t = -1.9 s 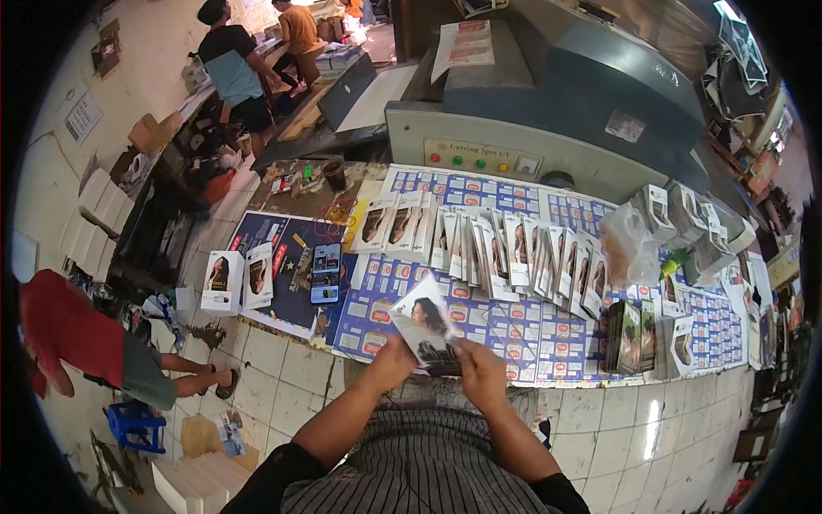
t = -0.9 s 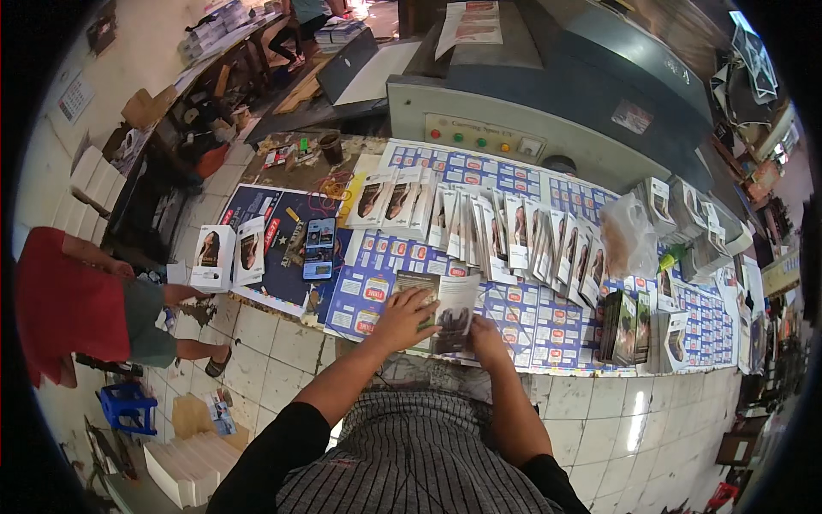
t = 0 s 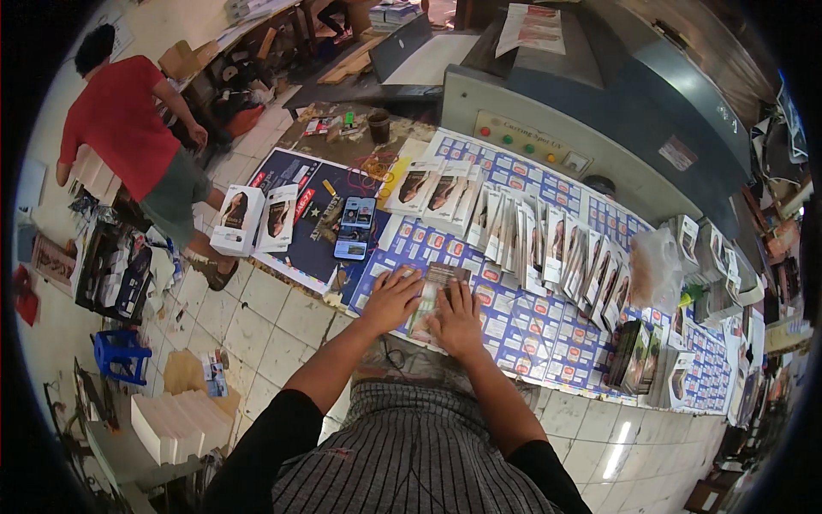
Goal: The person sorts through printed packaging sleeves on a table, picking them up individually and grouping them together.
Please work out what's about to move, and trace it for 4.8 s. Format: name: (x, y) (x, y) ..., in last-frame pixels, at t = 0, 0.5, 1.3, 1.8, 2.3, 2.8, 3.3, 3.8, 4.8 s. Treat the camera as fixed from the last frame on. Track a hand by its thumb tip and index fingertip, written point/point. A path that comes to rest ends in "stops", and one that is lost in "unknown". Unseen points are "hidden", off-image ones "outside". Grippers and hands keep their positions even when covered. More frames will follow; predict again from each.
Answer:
folded glossy brochure with woman's portrait: (437, 303) (436, 299) (437, 301) (437, 300) (435, 304) (436, 307) (440, 304) (448, 300) (492, 300)
clear plastic creasing block: hidden hidden hidden hidden (531, 330) (473, 319) (478, 267) (527, 330) hidden
right hand: (429, 313)/(441, 286) (434, 310)/(443, 283) (435, 311)/(443, 283) (435, 310)/(445, 282) (514, 337)/(534, 320) (464, 328)/(469, 305) (481, 284)/(487, 263) (513, 338)/(521, 318) (500, 330)/(500, 313)

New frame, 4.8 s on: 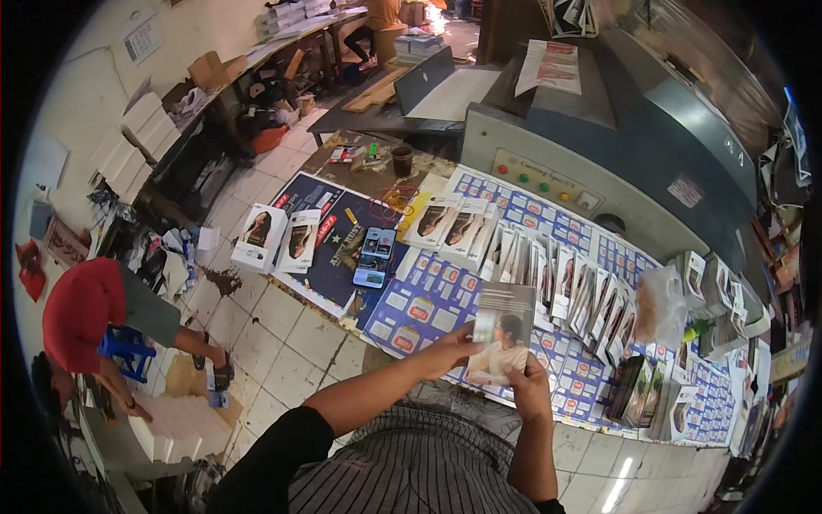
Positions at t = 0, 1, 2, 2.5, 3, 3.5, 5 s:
folded glossy brochure with woman's portrait: (502, 334) (503, 349) (503, 351) (482, 390) (468, 384) (486, 396) (528, 388)
left hand: (479, 339)/(483, 321) (368, 254)/(365, 250) (369, 259)/(364, 243) (468, 388)/(469, 384) (440, 381)/(445, 375) (460, 394)/(461, 390) (357, 469)/outside
right hand: (508, 362)/(509, 346) (506, 375)/(505, 369) (513, 373)/(508, 370) (483, 391)/(486, 387) (537, 388)/(544, 380) (512, 399)/(511, 394) (571, 395)/(576, 381)

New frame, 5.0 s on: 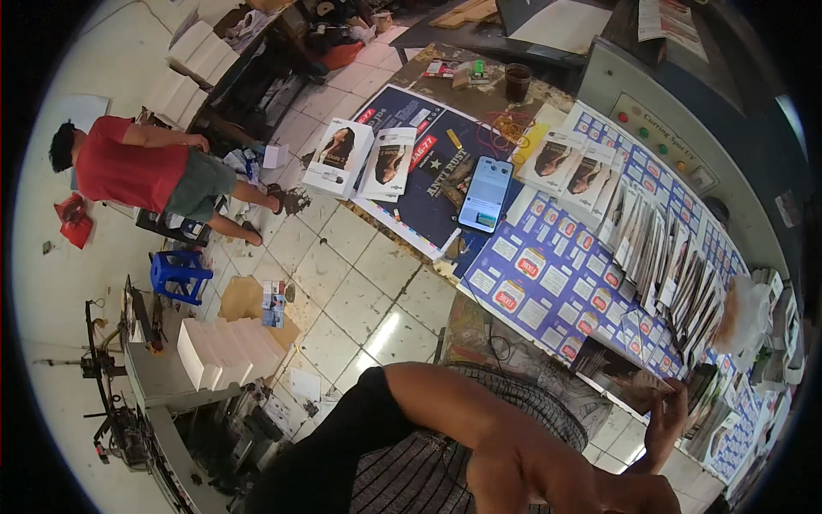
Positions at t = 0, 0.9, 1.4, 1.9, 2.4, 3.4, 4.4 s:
folded glossy brochure with woman's portrait: (616, 374) (634, 383) (631, 385) (646, 392) (717, 350) hidden hidden
folded glossy brochure with woman's portrait: hidden hidden hidden hidden hidden (597, 313) (587, 330)
left hand: outside (497, 239)/(475, 165) (490, 236)/(463, 165) (536, 283)/(536, 236) (537, 299)/(540, 264) (572, 341)/(577, 331) (568, 319)/(573, 315)
right hand: (654, 394)/(663, 380) (661, 403)/(669, 393) (656, 408)/(662, 397) (662, 416)/(670, 408) (708, 383)/(718, 379) (594, 369)/(615, 344) (603, 340)/(623, 316)

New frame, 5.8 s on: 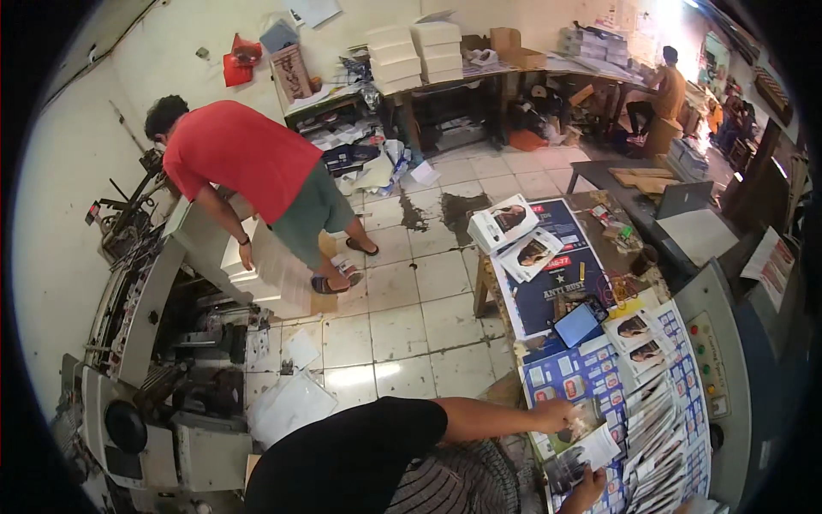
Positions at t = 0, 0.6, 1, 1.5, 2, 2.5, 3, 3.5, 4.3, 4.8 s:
folded glossy brochure with woman's portrait: (581, 450) (573, 446) (567, 435) (564, 424) stops
clear plastic creasing block: hidden hidden hidden hidden hidden hidden hidden hidden (552, 458) (609, 429)
left hand: (567, 426)/(570, 416) (554, 451)/(575, 441) (552, 433)/(578, 424) (551, 409)/(569, 401) (546, 419)/(571, 400) (543, 417)/(570, 399) unknown
right hand: (588, 467)/(591, 464) (589, 472)/(584, 462) (567, 441)/(592, 434) (556, 429)/(582, 419) (555, 429)/(581, 418) (552, 426)/(579, 415) (551, 427)/(579, 416) (555, 428)/(583, 417) (550, 464)/(569, 453) (597, 442)/(614, 431)

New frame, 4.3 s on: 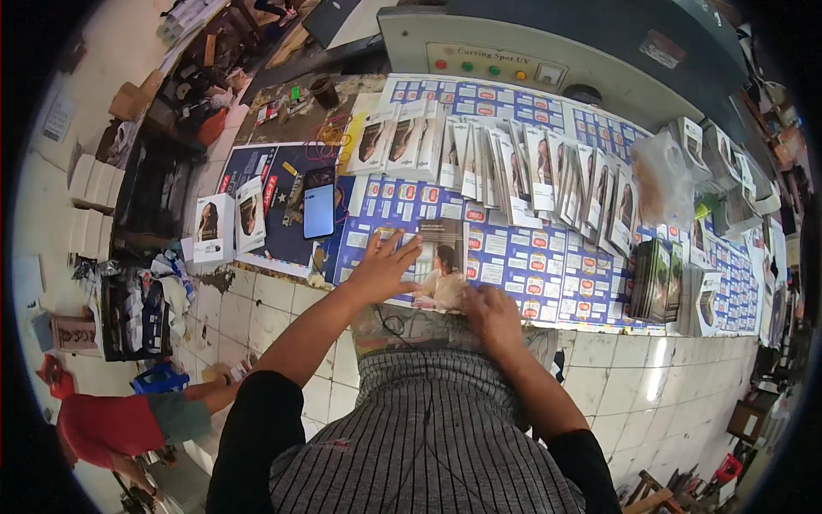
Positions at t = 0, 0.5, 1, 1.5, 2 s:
folded glossy brochure with woman's portrait: (439, 263) (438, 263) (441, 259) (446, 245) (507, 168)
clear plastic creasing block: (467, 296) (479, 217) (544, 265) hidden hidden
right hand: (474, 299)/(473, 276) (486, 236)/(485, 213) (533, 276)/(537, 253) (468, 276)/(471, 262) (507, 204)/(522, 181)

